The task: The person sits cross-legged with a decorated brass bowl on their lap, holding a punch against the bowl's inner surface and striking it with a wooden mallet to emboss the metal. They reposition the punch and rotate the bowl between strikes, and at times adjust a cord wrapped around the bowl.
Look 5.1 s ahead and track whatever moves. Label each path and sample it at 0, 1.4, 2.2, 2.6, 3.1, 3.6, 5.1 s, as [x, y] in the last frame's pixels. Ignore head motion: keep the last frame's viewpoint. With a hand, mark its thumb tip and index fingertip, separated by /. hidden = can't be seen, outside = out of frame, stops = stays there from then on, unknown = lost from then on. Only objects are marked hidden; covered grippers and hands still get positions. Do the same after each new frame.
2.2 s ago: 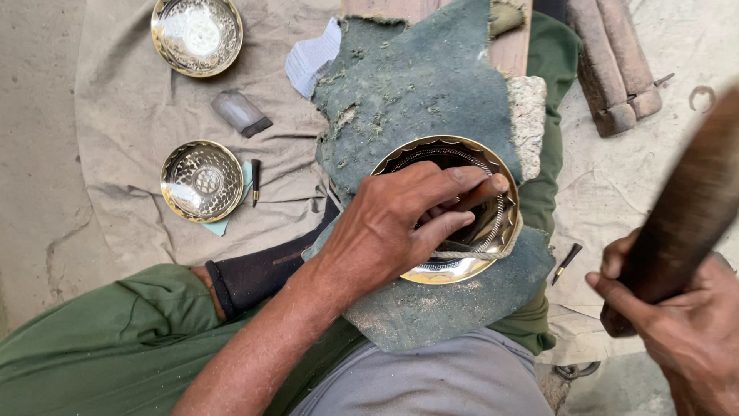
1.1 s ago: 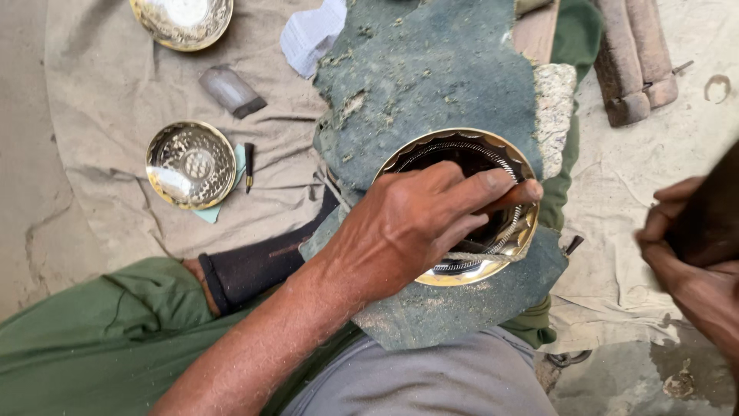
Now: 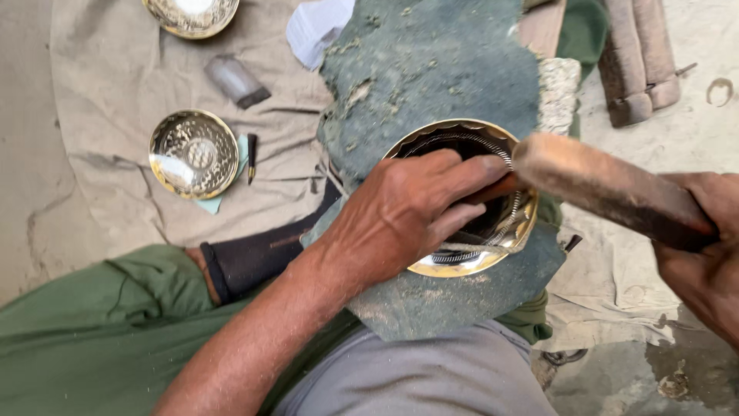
wooden mallet: [618, 192] [665, 154] [720, 164] [735, 148] [731, 121] [733, 110] [494, 127]
brown punch: [494, 188] [496, 178] [500, 178] [493, 183] [496, 171] [493, 175] [415, 185]
left hand: [481, 215]/[503, 163] [476, 206]/[493, 152] [481, 207]/[498, 153] [474, 213]/[491, 163] [479, 199]/[491, 144] [475, 207]/[485, 158] [439, 201]/[413, 175]
right hand: [629, 221]/[645, 183] [645, 212]/[659, 190] [633, 189]/[663, 140] [646, 202]/[662, 160] [661, 184]/[679, 157] [630, 174]/[654, 126] [612, 109]/[600, 67]

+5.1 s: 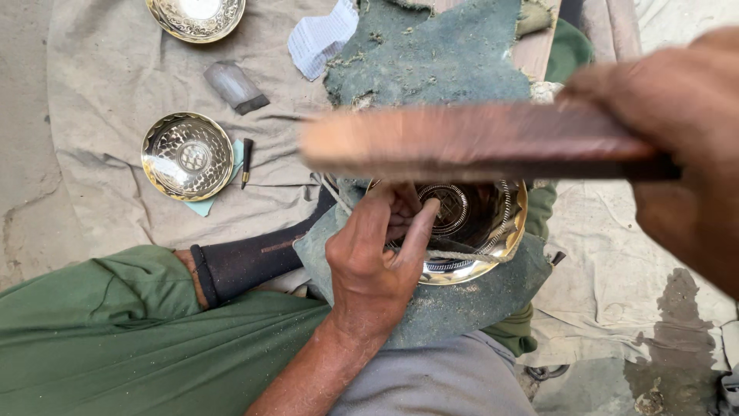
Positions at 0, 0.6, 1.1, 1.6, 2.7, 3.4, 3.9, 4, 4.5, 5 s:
wooden mallet: [485, 142] [521, 75] [517, 138] [508, 90] [507, 104] [509, 134] [525, 100] [542, 77] [653, 71] [535, 89]
brown punch: [409, 194] [411, 184] [418, 185] [413, 180] [420, 176] [437, 184] [428, 174] [432, 172] [445, 175] [436, 169]
left hand: [432, 211]/[407, 184] [433, 204]/[407, 169] [438, 206]/[413, 178] [433, 202]/[408, 161] [440, 200]/[417, 159] [448, 202]/[428, 167] [445, 197]/[423, 156] [444, 195]/[425, 158] [453, 202]/[436, 161] [448, 195]/[430, 154]
right hand: [595, 131]/[584, 92] [600, 128]/[592, 78] [622, 147]/[590, 107] [600, 119]/[597, 71] [618, 127]/[599, 81] [629, 155]/[593, 130] [620, 141]/[608, 112] [613, 129]/[608, 82] [605, 149]/[591, 129] [621, 153]/[605, 130]

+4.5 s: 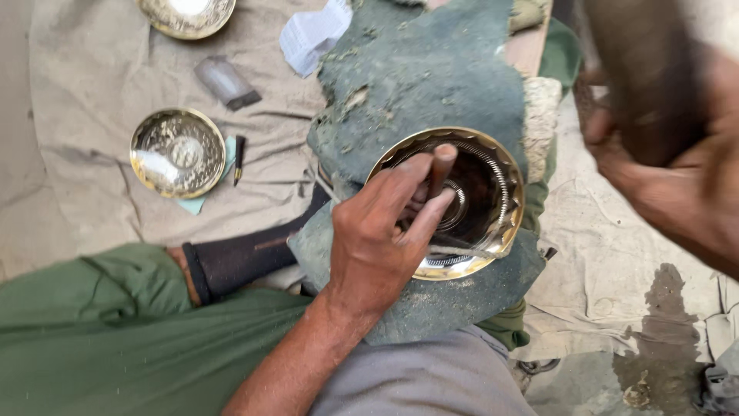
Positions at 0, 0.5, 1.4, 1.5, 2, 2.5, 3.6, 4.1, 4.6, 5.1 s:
wooden mallet: [644, 69] [529, 86] [629, 76] [543, 89] [685, 74] [627, 112] [721, 243] [597, 129] [621, 94] [580, 131]
brown punch: [440, 171] [431, 165] [435, 163] [435, 165] [452, 167] [461, 167] [447, 159] [453, 171] [420, 173] [425, 169]
left hand: [448, 198]/[432, 157] [443, 192]/[425, 150] [446, 187]/[429, 142] [444, 190]/[427, 145] [450, 197]/[439, 151] [457, 199]/[454, 146] [451, 191]/[443, 139] [454, 196]/[446, 151] [438, 193]/[419, 150] [437, 192]/[418, 150]
right hand: [597, 146]/[583, 126] [612, 150]/[597, 127] [617, 141]/[604, 115] [616, 150]/[604, 124] [611, 168]/[598, 141] [653, 191]/[663, 150] [658, 207]/[656, 169] [667, 181]/[672, 140] [669, 182]/[680, 144] [659, 178]/[672, 145]

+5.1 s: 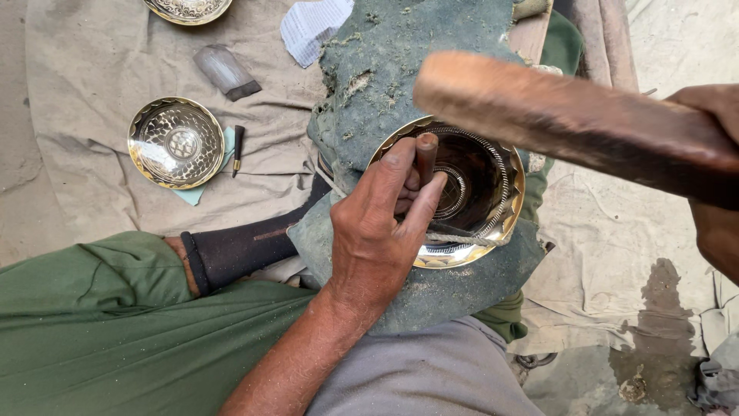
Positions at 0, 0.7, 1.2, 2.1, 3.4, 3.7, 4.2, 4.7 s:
wooden mallet: [580, 125] [569, 111] [591, 136] [670, 246] [664, 199] [634, 200] [703, 216] [637, 179]
brown punch: [426, 159] [433, 158] [441, 163] [490, 180] [498, 179] [498, 180] [487, 172] [492, 177]
left hand: [438, 183]/[420, 140] [443, 185]/[425, 145] [450, 183]/[437, 140] [469, 212]/[496, 158] [473, 205]/[498, 157] [477, 208]/[498, 160] [474, 202]/[489, 146] [470, 205]/[490, 156]
right hand: [658, 171]/[671, 139] [643, 144]/[650, 115] [667, 157]/[664, 136] [596, 280]/[627, 243] [699, 219]/[658, 194] [684, 232]/[672, 218] [655, 250]/[652, 224] [643, 214]/[649, 196]

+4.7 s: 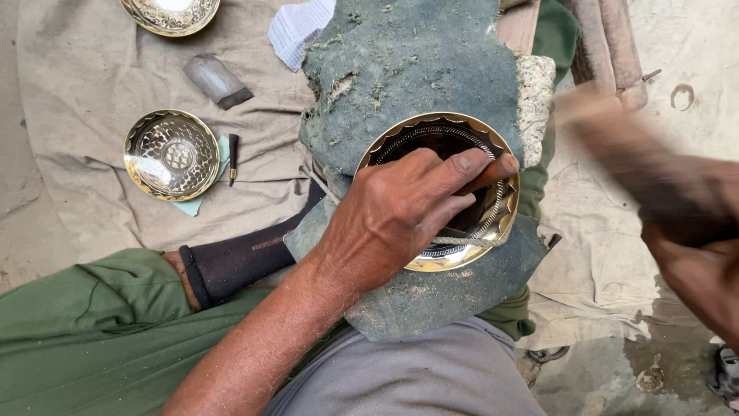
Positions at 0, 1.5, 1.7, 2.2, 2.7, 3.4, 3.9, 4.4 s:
wooden mallet: [641, 168] [716, 223] [678, 136] [724, 171] [720, 191] [521, 307] stops
brown punch: [488, 174] [482, 166] [479, 169] [477, 168] [478, 167] [399, 304] [411, 251] [395, 231]
grey cord: [448, 240] [448, 240] [448, 240] [448, 240] [448, 240] [448, 240] [442, 255] [438, 238]
left hand: [468, 203]/[485, 153] [463, 198]/[470, 148] [465, 200]/[471, 148] [464, 197]/[469, 145] [464, 194]/[470, 147] [421, 330]/[424, 291] [388, 271]/[398, 236] [375, 249]/[381, 216]
right hand: [651, 202]/[656, 183] [660, 203]/[680, 178] [659, 199]/[681, 171] [652, 207]/[676, 177] [644, 213]/[671, 179] [553, 241]/[560, 223] [507, 184]/[510, 182] [492, 210]/[498, 201]

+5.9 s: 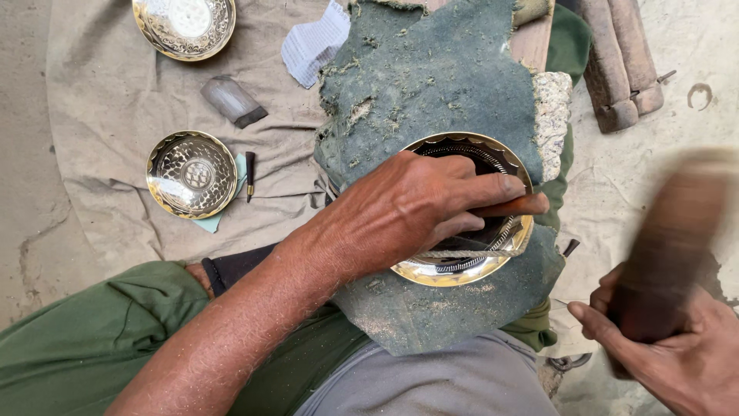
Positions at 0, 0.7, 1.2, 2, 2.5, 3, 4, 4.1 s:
wooden mallet: [670, 254] [652, 271] [683, 252] [652, 249] [696, 261] [683, 235] [706, 232] [627, 197]
brown punch: [512, 207] [511, 191] [513, 203] [529, 217] [521, 210] [523, 205] [516, 197] [509, 198]
left hand: [482, 230]/[524, 185] [493, 215]/[542, 181] [493, 226]/[529, 180] [505, 234]/[537, 201] [495, 227]/[531, 192] [498, 220]/[514, 193] [488, 223]/[517, 177] [489, 225]/[520, 182]
right hand: [575, 311]/[599, 298] [571, 311]/[595, 301] [592, 292]/[614, 275] [614, 280]/[633, 266] [616, 276]/[635, 254] [625, 264]/[634, 241] [630, 238]/[644, 205] [633, 242]/[637, 208]

